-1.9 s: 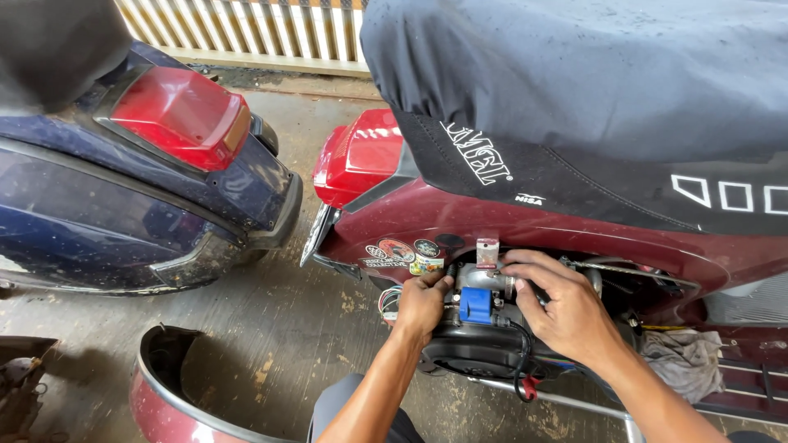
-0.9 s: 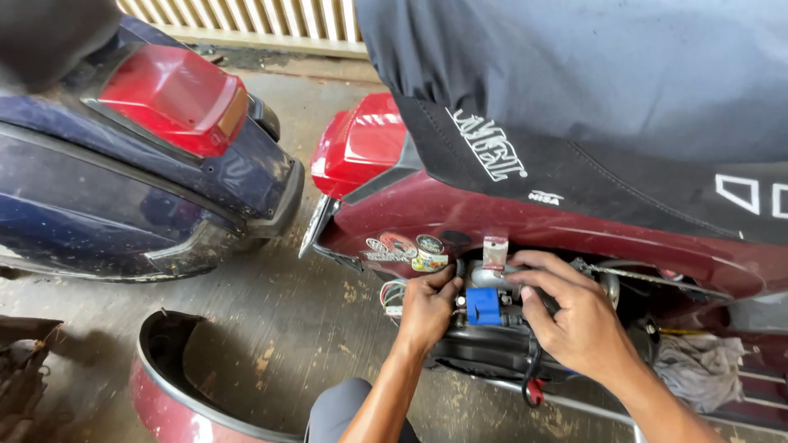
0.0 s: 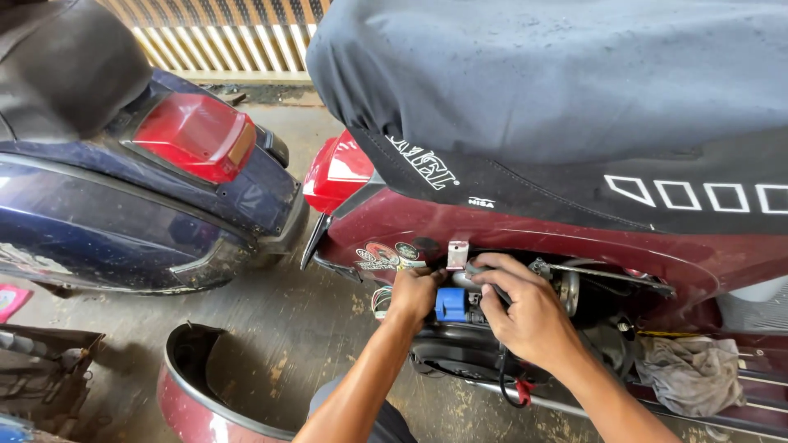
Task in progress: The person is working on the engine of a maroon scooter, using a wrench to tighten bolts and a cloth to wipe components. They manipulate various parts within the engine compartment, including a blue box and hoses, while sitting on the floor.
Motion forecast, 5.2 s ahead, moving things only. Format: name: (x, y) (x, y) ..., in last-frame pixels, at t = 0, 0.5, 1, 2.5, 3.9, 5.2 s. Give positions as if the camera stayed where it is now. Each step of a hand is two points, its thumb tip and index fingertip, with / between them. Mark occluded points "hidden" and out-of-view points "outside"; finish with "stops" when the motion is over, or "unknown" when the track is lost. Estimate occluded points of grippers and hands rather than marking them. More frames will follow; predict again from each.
left hand: (442, 272)/(446, 278) (418, 281)/(423, 276) (441, 282)/(435, 274) (568, 344)/(576, 329) (639, 324)/(640, 314) (662, 324)/(654, 312)
right hand: (486, 293)/(475, 280) (516, 309)/(497, 291) (546, 303)/(529, 284) (660, 331)/(658, 316) (666, 348)/(657, 323) (666, 301)/(663, 313)

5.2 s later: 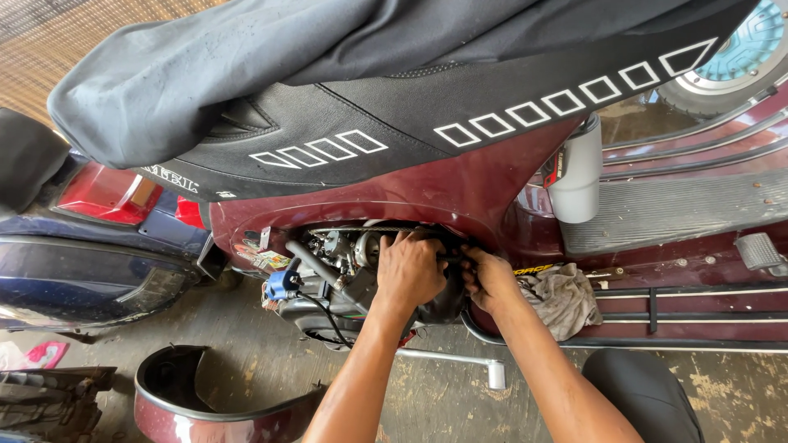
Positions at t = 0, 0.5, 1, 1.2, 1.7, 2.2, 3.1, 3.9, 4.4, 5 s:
left hand: (438, 265)/(437, 257) (438, 267)/(437, 257) (436, 262)/(432, 253) (435, 264)/(432, 253) (439, 263)/(435, 251) (444, 264)/(438, 250) (453, 242)/(444, 246) (449, 238)/(448, 233) (445, 247)/(434, 238) (426, 252)/(425, 246)
right hand: (467, 246)/(471, 256) (467, 249)/(469, 258) (463, 251)/(466, 257) (462, 250)/(467, 254) (468, 248)/(472, 252) (474, 258)/(481, 260) (476, 264)/(466, 262) (470, 259)/(467, 261) (475, 259)/(466, 257) (452, 240)/(453, 251)

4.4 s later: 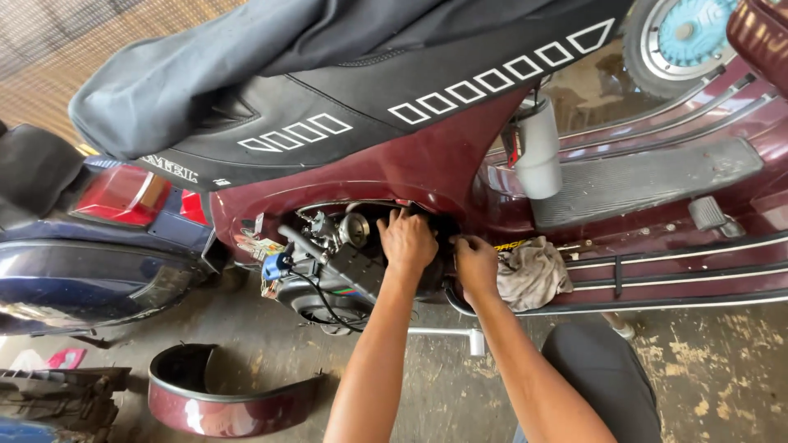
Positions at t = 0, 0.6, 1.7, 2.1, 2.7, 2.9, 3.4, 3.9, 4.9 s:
left hand: (433, 235)/(423, 228) (413, 238)/(413, 234) (419, 239)/(415, 237) (415, 235)/(412, 232) (415, 239)/(416, 236) (418, 242)/(418, 236) (427, 251)/(427, 244) (428, 253)/(432, 248) (423, 245)/(417, 236)
right hand: (460, 244)/(453, 243) (438, 227)/(440, 238) (433, 243)/(438, 245) (448, 237)/(447, 239) (429, 234)/(449, 243) (436, 233)/(454, 241) (437, 244)/(450, 246) (449, 253)/(451, 258) (452, 242)/(453, 250)

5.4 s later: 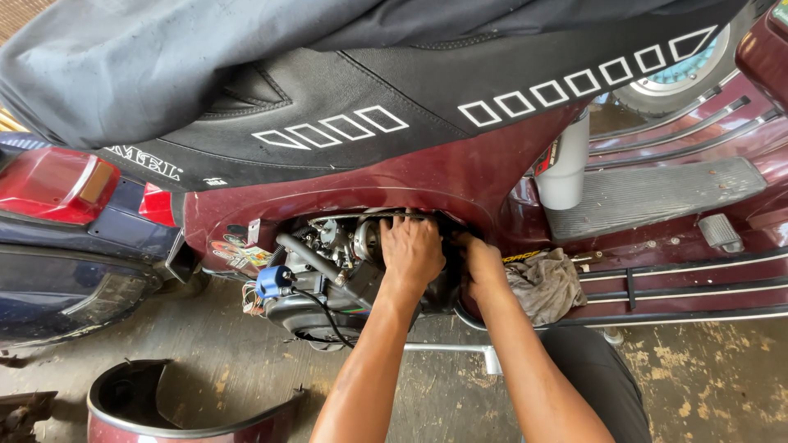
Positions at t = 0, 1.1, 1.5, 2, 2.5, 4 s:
left hand: (435, 242)/(426, 233) (436, 226)/(428, 228) (433, 221)/(428, 221) (432, 229)/(431, 229) (426, 231)/(429, 238) (429, 213)/(420, 214)
right hand: (457, 233)/(462, 242) (441, 247)/(460, 238) (462, 233)/(456, 238) (460, 226)/(470, 239) (476, 235)/(474, 241) (467, 237)/(461, 240)

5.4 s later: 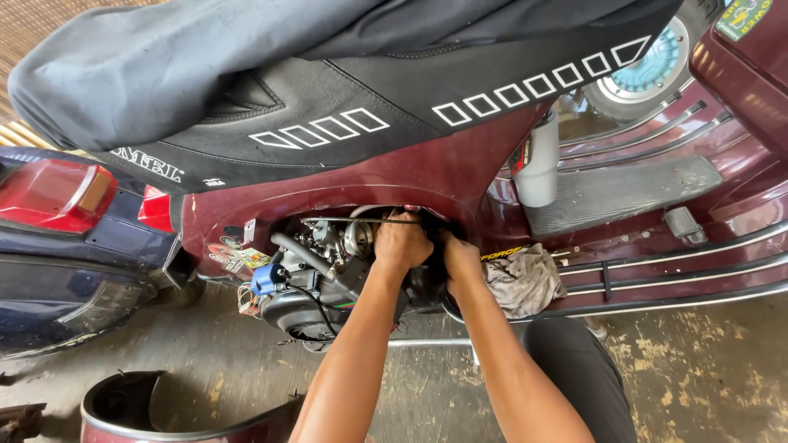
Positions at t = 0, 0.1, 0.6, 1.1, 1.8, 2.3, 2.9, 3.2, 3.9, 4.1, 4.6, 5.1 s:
left hand: (422, 233)/(416, 232) (422, 235)/(417, 233) (408, 232)/(410, 236) (407, 231)/(411, 239) (405, 234)/(409, 239) (412, 235)/(411, 238) (413, 241)/(406, 233) (421, 247)/(417, 242) (425, 242)/(425, 247) (431, 240)/(430, 247) (436, 239)/(435, 246) (432, 248)/(427, 243)
right hand: (436, 259)/(438, 245) (430, 252)/(440, 238) (455, 220)/(464, 236) (439, 240)/(448, 238) (448, 237)/(446, 245) (444, 234)/(451, 240) (457, 256)/(455, 263) (479, 247)/(466, 242) (487, 249)/(476, 242) (486, 249)/(476, 241) (477, 247)/(468, 240) (476, 252)/(467, 245)

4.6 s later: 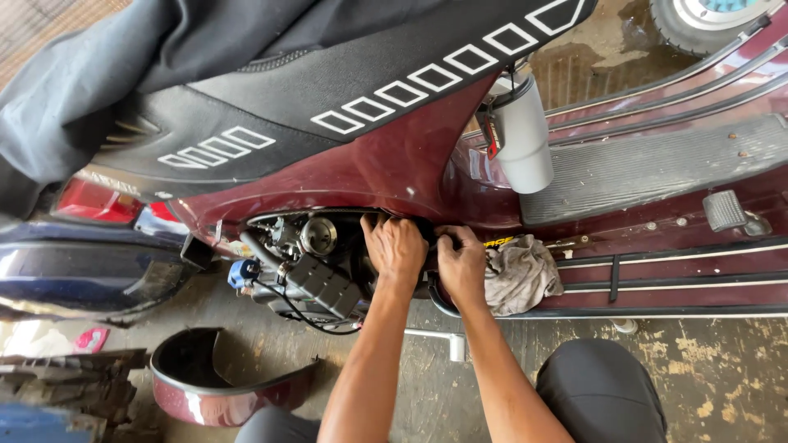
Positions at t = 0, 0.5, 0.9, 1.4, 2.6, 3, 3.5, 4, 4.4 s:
grey cloth rag: (522, 273) (522, 273) (522, 273) (522, 273) (522, 273) (522, 273) (508, 275) (475, 257) (503, 251)
left hand: (404, 230)/(407, 236) (401, 239)/(401, 232) (404, 230)/(408, 228) (406, 237)/(409, 236) (396, 224)/(397, 225) (374, 232)/(375, 232) (452, 302)/(447, 282) (446, 258)/(456, 252) (482, 260)/(498, 278)
right hand: (442, 239)/(437, 231) (448, 244)/(442, 236) (458, 244)/(450, 234) (457, 239)/(448, 230) (458, 251)/(447, 244) (455, 250)/(447, 239) (510, 270)/(521, 254) (463, 261)/(486, 234) (494, 255)/(501, 259)

